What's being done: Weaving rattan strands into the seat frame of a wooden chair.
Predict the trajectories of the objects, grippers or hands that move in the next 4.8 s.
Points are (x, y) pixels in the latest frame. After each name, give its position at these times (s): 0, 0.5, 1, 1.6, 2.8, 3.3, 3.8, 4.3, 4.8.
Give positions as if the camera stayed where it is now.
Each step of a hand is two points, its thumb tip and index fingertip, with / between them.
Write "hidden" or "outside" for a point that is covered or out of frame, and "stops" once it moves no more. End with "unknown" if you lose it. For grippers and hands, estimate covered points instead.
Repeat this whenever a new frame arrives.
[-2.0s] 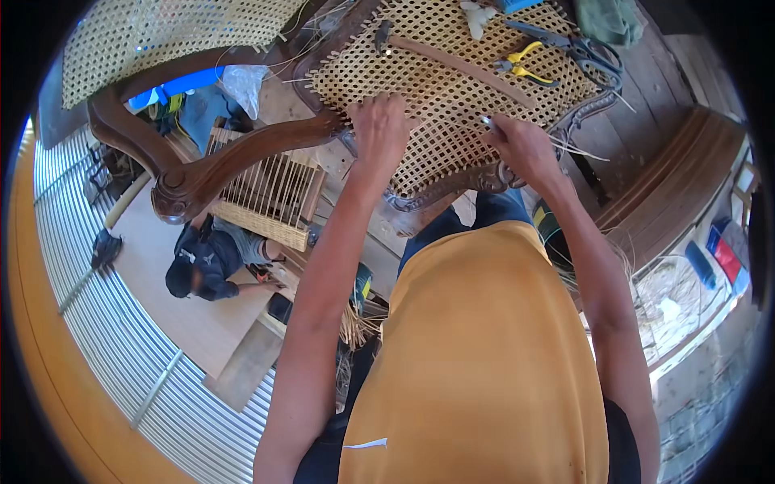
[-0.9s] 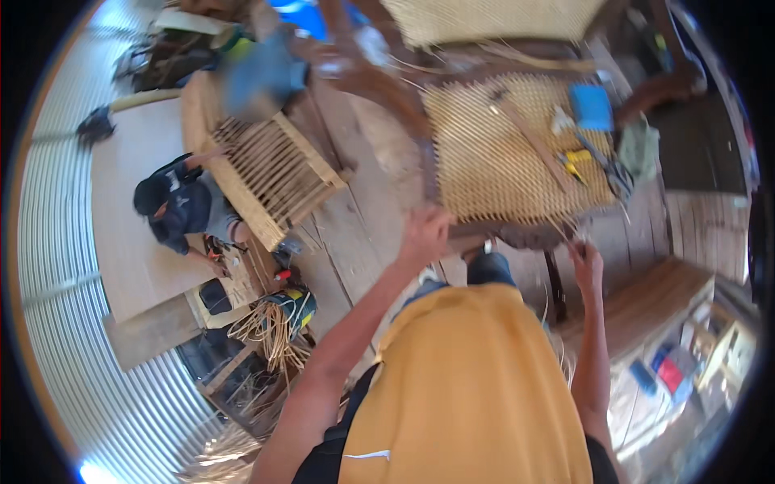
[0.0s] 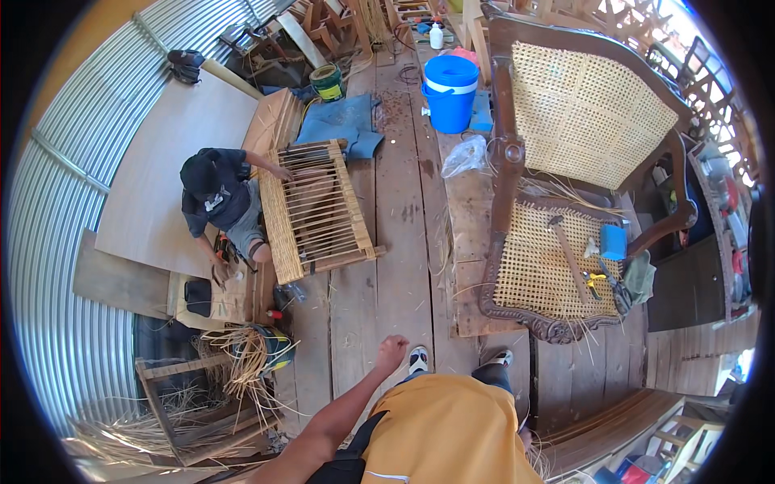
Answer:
small knife with dark curved handle: (565, 337) (562, 336) (550, 333) (542, 373) (522, 290) (519, 286) (517, 288) (536, 328) (526, 297)
left hand: (404, 345)/(407, 344) (461, 321)/(459, 316) (500, 317)/(508, 304) (533, 314)/(536, 310) (525, 270)/(517, 263) (521, 264)/(516, 262) (521, 270)/(517, 266) (529, 286)/(541, 279) (528, 278)/(523, 274)
right hand: (536, 421)/(537, 421) (554, 335)/(565, 326) (545, 338)/(552, 340) (535, 372)/(538, 382) (527, 296)/(529, 300) (525, 291)/(525, 294) (524, 293)/(521, 296) (542, 305)/(545, 317) (529, 296)/(530, 305)

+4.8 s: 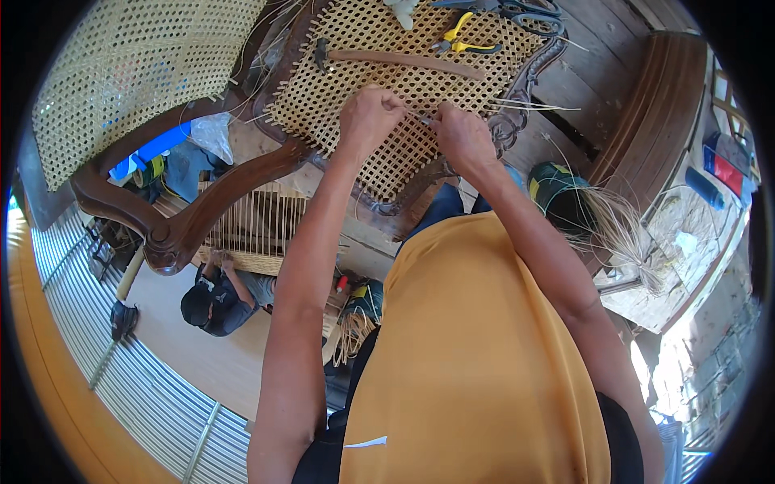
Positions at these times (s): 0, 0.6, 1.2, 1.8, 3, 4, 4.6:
small knife with dark curved handle: (429, 122) (421, 118) (437, 122) (426, 115) (440, 116) (478, 103) (443, 109)
left hand: (404, 109)/(395, 108) (403, 120)/(399, 116) (418, 115)/(416, 110) (413, 113)/(410, 110) (429, 105)/(421, 103) (403, 115)/(387, 106) (387, 115)/(382, 112)
right hand: (429, 120)/(444, 122) (422, 115)/(438, 116) (452, 122)/(455, 122) (426, 115)/(442, 115) (442, 115)/(454, 115) (482, 121)/(490, 113) (450, 120)/(460, 113)

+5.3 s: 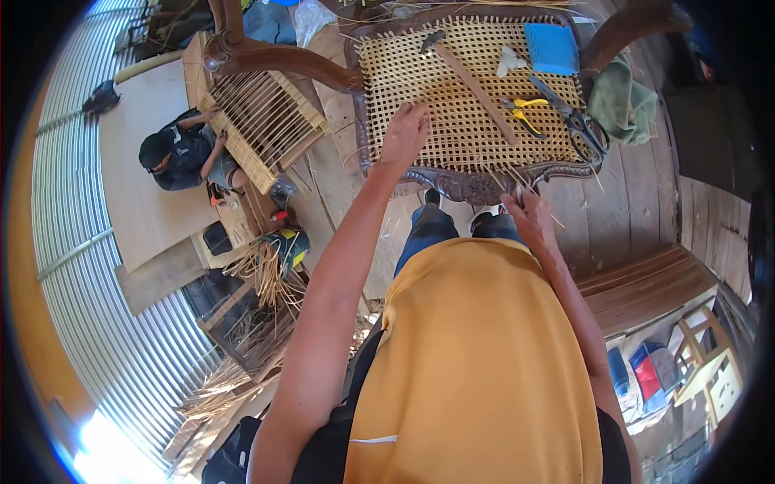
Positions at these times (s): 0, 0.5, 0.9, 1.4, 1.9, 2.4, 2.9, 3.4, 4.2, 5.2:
small knife with dark curved handle: (519, 196) (531, 192) (533, 190) (516, 203) (500, 214) (477, 160) (474, 156) (478, 158) (521, 200) (481, 164)
left hand: (424, 121)/(427, 112) (435, 150)/(426, 129) (460, 153)/(460, 135) (507, 162)/(507, 156) (481, 129)/(479, 129) (472, 133)/(466, 132) (464, 131)/(460, 127) (470, 149)/(466, 141) (485, 164)/(487, 159) (473, 138)/(469, 135)
right hand: (503, 196)/(513, 206) (516, 192)/(523, 203) (516, 190)/(528, 204) (535, 220)/(535, 232) (504, 217)/(509, 220) (486, 166)/(490, 169) (480, 164)/(485, 161) (482, 159)/(484, 166) (507, 212)/(512, 216) (485, 166)/(495, 168)

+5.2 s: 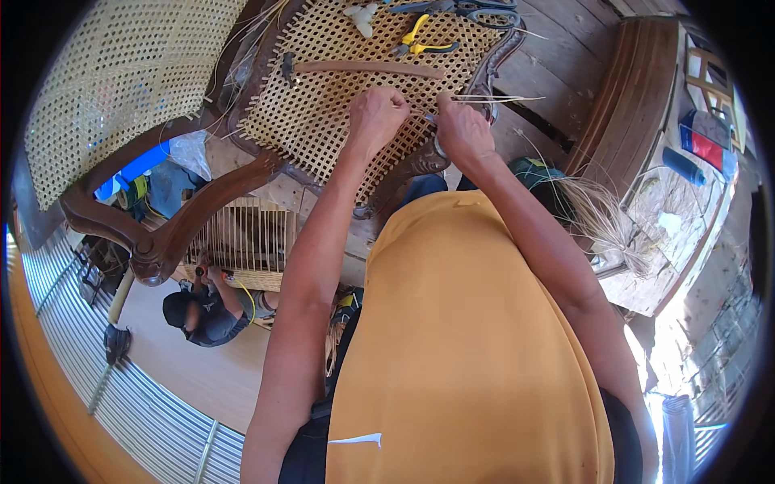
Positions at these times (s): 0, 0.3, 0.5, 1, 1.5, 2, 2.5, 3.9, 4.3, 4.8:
small knife with dark curved handle: (432, 119) (433, 119) (430, 119) (449, 118) (469, 117) (446, 122) (444, 119) (463, 101) (455, 113) (461, 117)
left hand: (405, 106)/(400, 107) (407, 104)/(400, 102) (414, 107)/(406, 105) (413, 113)/(413, 112) (435, 96)/(436, 96) (422, 101)/(416, 104) (435, 108)/(426, 104) (425, 111)/(425, 109) (421, 117)/(418, 113) (417, 128)/(408, 115)
right hand: (436, 118)/(446, 112) (442, 116)/(446, 111) (438, 116)/(444, 111) (497, 116)/(515, 116) (472, 122)/(482, 123) (455, 122)/(461, 122) (446, 118)/(455, 110) (470, 115)/(477, 103) (459, 116)/(462, 107) (470, 116)/(475, 109)

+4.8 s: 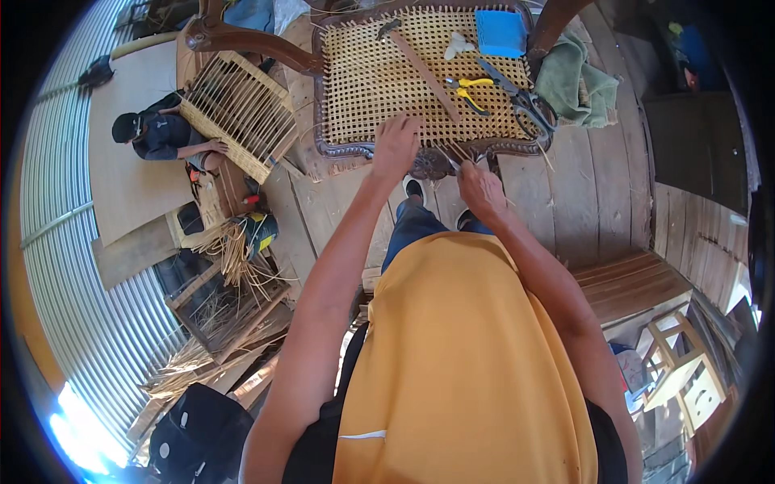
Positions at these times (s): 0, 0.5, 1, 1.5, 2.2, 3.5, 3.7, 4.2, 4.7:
small knife with dark curved handle: (453, 165) (464, 160) hidden hidden (525, 249) (516, 87) (479, 8) (476, 8) (443, 14)
long thin rattan strand: hidden hidden hidden hidden hidden (437, 4) outside (364, 19) (339, 50)
left hand: (418, 139)/(422, 126) (416, 188)/(414, 156) (407, 195)/(394, 172) (393, 242)/(403, 245) (348, 192)/(354, 197) (433, 6)/(433, 4) (434, 3)/(430, 2) (324, 43)/(323, 51) (323, 181)/(333, 181)
right hand: (459, 170)/(466, 170) (465, 168)/(471, 166) (519, 201)/(529, 203) (538, 286)/(543, 289) (511, 248)/(515, 255) (511, 84)/(513, 84) (480, 12)/(480, 7) (485, 16)/(486, 16) (421, 38)/(433, 46)

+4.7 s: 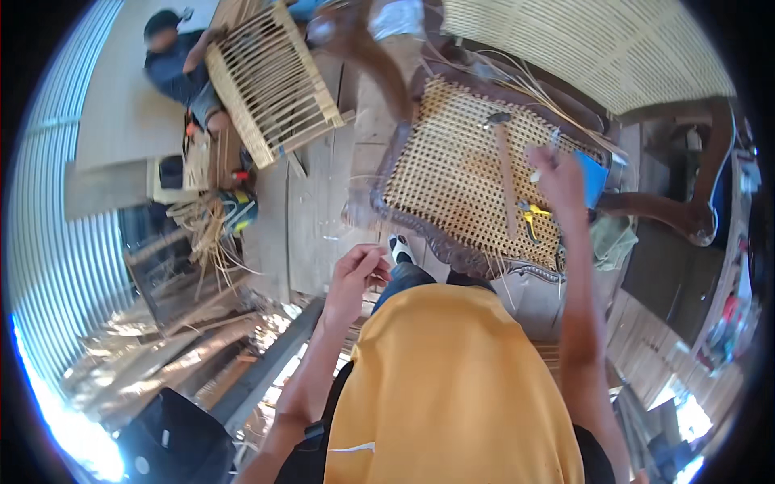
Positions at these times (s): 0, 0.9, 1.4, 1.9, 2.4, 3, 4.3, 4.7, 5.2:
small knife with dark curved handle: (553, 143) (434, 297) (460, 306) (491, 281) (425, 284) (420, 295) hidden hidden (465, 258)
long thin rattan strand: (450, 125) (368, 273) (364, 271) (339, 272) (319, 272) (332, 277) (387, 189) (369, 166) (407, 209)
small crumpled white rag: (546, 171) (546, 171) (546, 171) (546, 171) (546, 171) (546, 171) (546, 171) (541, 163) (457, 239)
left hand: (373, 249)/(382, 250) (276, 303)/(281, 300) (265, 287)/(269, 285) (259, 255)/(265, 253) (278, 270)/(278, 264) (293, 268)/(294, 261) (395, 219)/(400, 221) (378, 221)/(386, 220) (397, 246)/(401, 246)
right hand: (524, 155)/(525, 162) (398, 262)/(393, 239) (421, 267)/(423, 240) (476, 233)/(474, 199) (389, 277)/(383, 253) (382, 289)/(384, 283) (499, 232)/(503, 221) (534, 166)/(547, 161) (458, 232)/(456, 223)

